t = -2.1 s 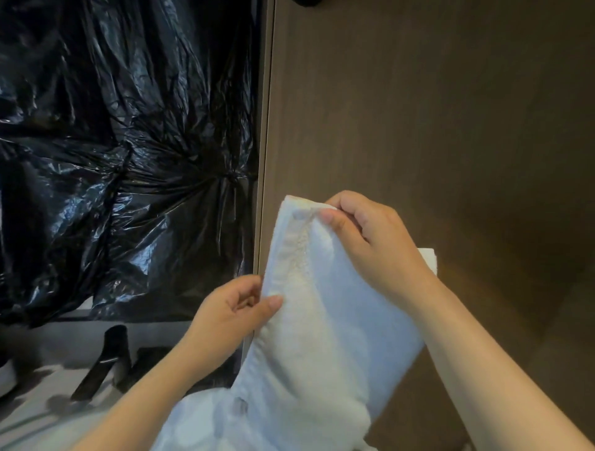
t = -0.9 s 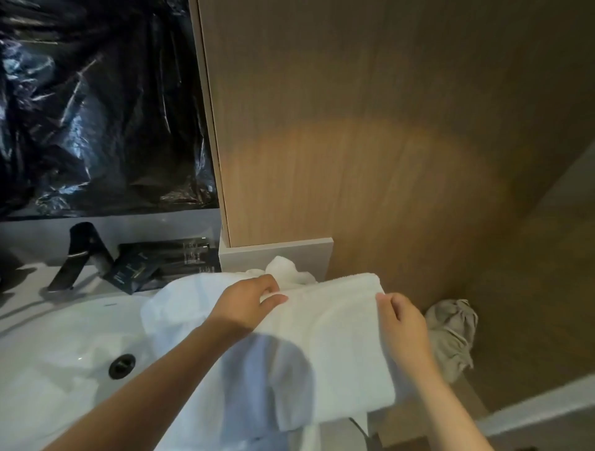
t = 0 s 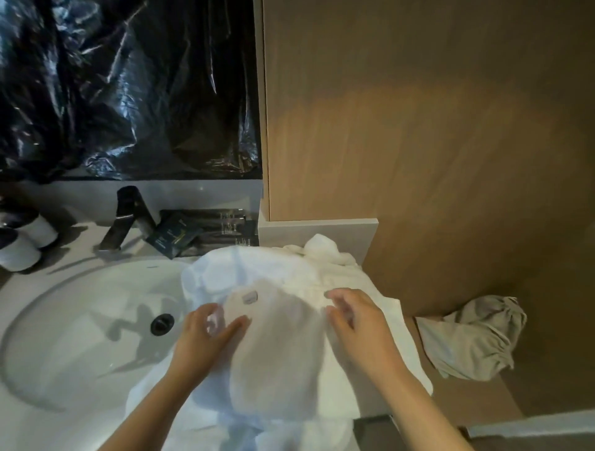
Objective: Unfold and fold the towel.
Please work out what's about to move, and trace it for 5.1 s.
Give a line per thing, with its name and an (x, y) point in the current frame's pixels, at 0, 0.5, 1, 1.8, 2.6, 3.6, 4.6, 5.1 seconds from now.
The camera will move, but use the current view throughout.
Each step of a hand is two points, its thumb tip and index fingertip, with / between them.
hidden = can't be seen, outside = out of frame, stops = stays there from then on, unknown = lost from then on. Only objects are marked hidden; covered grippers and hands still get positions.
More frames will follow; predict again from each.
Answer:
white hand towel with label: (311, 353) (288, 359) (281, 354) (281, 358) (308, 357) (310, 357) (303, 360) (287, 362)
left hand: (245, 321)/(219, 308) (223, 318)/(216, 315) (222, 321)/(203, 350) (216, 345)/(202, 361) (218, 383)/(188, 400) (213, 318)/(202, 340) (228, 339)/(219, 355) (225, 322)/(222, 330)
right hand: (328, 305)/(324, 291) (273, 302)/(280, 290) (276, 280)/(282, 281) (264, 288)/(264, 301) (249, 301)/(259, 316) (271, 339)/(272, 320) (292, 327)/(301, 291) (278, 327)/(273, 309)

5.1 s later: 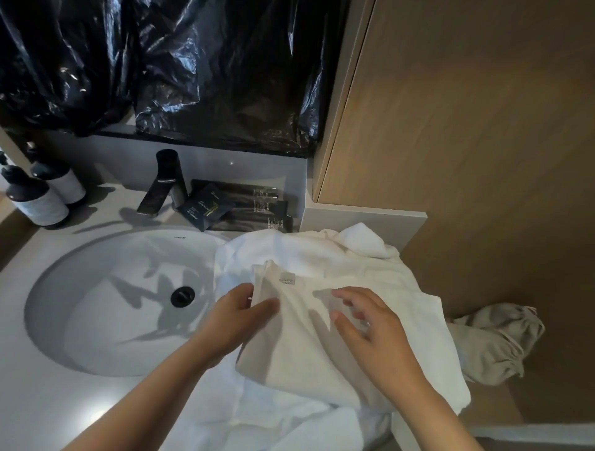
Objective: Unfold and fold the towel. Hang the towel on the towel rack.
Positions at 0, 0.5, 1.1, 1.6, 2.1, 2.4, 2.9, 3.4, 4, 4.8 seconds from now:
white hand towel with label: (339, 349) (370, 343) (384, 316) (421, 281) (573, 255) outside hidden hidden hidden hidden
left hand: (277, 301)/(269, 309) (329, 267)/(330, 265) (342, 249)/(328, 245) (370, 222)/(366, 217) (531, 112)/(522, 138) outside unknown
right hand: (334, 312)/(329, 293) (368, 304)/(364, 289) (420, 279)/(413, 283) (492, 238)/(476, 241) outside unknown

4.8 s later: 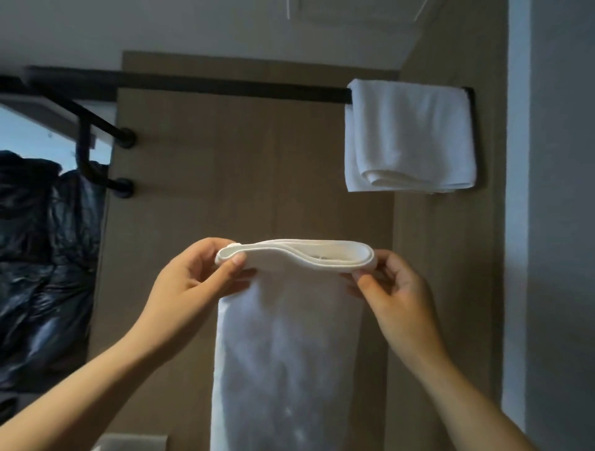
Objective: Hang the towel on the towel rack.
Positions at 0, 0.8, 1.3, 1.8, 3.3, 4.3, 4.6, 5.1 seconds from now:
white hand towel with label: (288, 349) (244, 247) (280, 191) (288, 176) (285, 173) (294, 151) stops
left hand: (246, 255)/(247, 255) (218, 168)/(215, 125) (257, 112)/(252, 68) (283, 75)/(267, 27) (252, 105)/(256, 117) (251, 62)/(235, 50) (255, 61)/(246, 62) (269, 91)/(235, 69)
right hand: (354, 275)/(354, 260) (290, 187)/(319, 119) (309, 122)/(334, 69) (305, 81)/(338, 28) (292, 64)/(310, 93) (335, 64)/(350, 89) (340, 67)/(346, 70) (320, 93)/(338, 76)

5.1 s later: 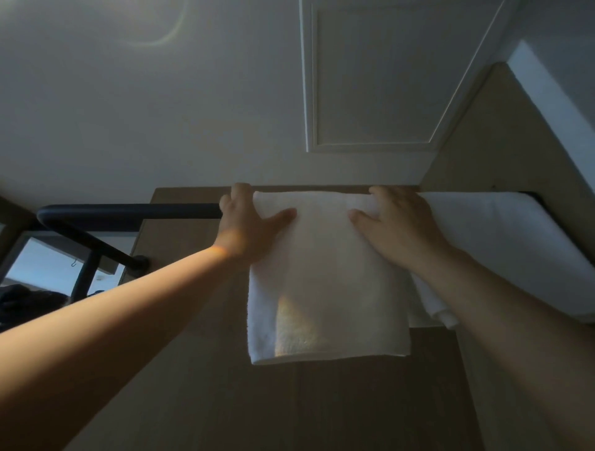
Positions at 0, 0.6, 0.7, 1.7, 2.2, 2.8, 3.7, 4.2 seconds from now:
white hand towel with label: (327, 274) (324, 263) (320, 251) (314, 249) (308, 255) (308, 255) (311, 255) (299, 258)
left hand: (294, 210)/(256, 191) (287, 235)/(273, 241) (283, 213)/(268, 222) (281, 245)/(284, 263) (272, 266)/(273, 284) (269, 280)/(268, 301) (276, 247)/(269, 265) (275, 245)/(270, 262)
right hand: (353, 208)/(370, 190) (372, 223)/(372, 240) (372, 202)/(376, 223) (359, 199)/(375, 193) (348, 275)/(352, 292) (359, 284)/(381, 316) (357, 296)/(376, 295) (302, 211)/(313, 203)

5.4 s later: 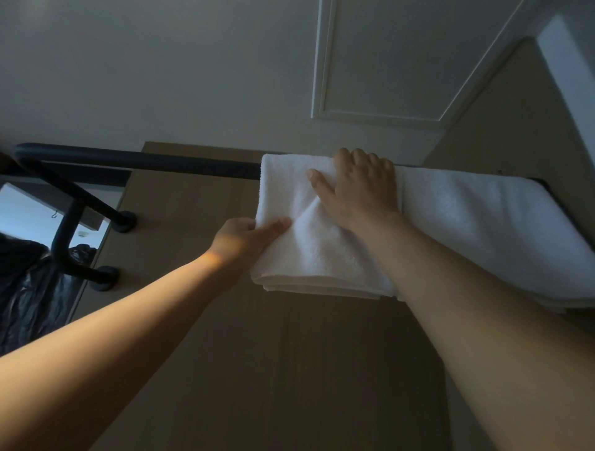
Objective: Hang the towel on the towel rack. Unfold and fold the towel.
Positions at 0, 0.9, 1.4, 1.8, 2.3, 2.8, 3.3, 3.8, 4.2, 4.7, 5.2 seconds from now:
white hand towel with label: (321, 228) (320, 248) hidden hidden hidden hidden hidden hidden hidden hidden hidden
left hand: (291, 218)/(282, 239) outside unknown
right hand: (316, 169)/(342, 169) outside/(306, 435) unknown

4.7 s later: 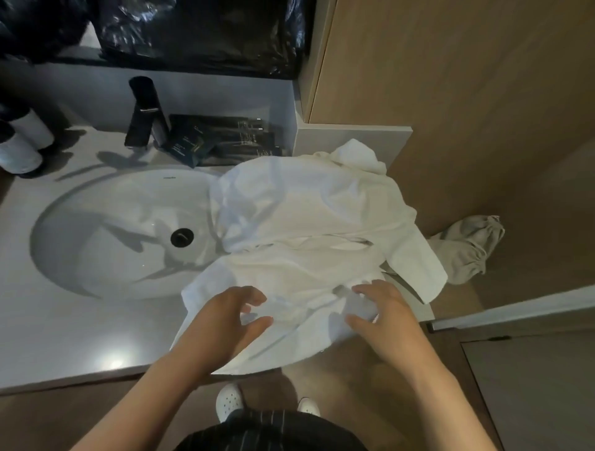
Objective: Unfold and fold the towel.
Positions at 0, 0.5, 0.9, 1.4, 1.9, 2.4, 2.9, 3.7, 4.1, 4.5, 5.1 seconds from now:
white towel: (284, 298) (286, 295) (310, 265) (313, 197) (327, 152) (396, 72) (352, 165) (340, 212) (331, 205) (351, 184) (403, 195)
left hand: (273, 315)/(265, 295) (311, 337)/(292, 312) (300, 270)/(275, 291) (294, 125)/(287, 157) outside/(290, 45) outside outside/(303, 28) (322, 150)/(306, 180) (264, 140)/(255, 178) (264, 92)/(269, 86) outside
right hand: (346, 312)/(351, 283) (363, 299)/(374, 297) (394, 232)/(394, 241) (433, 81)/(422, 110) outside unknown

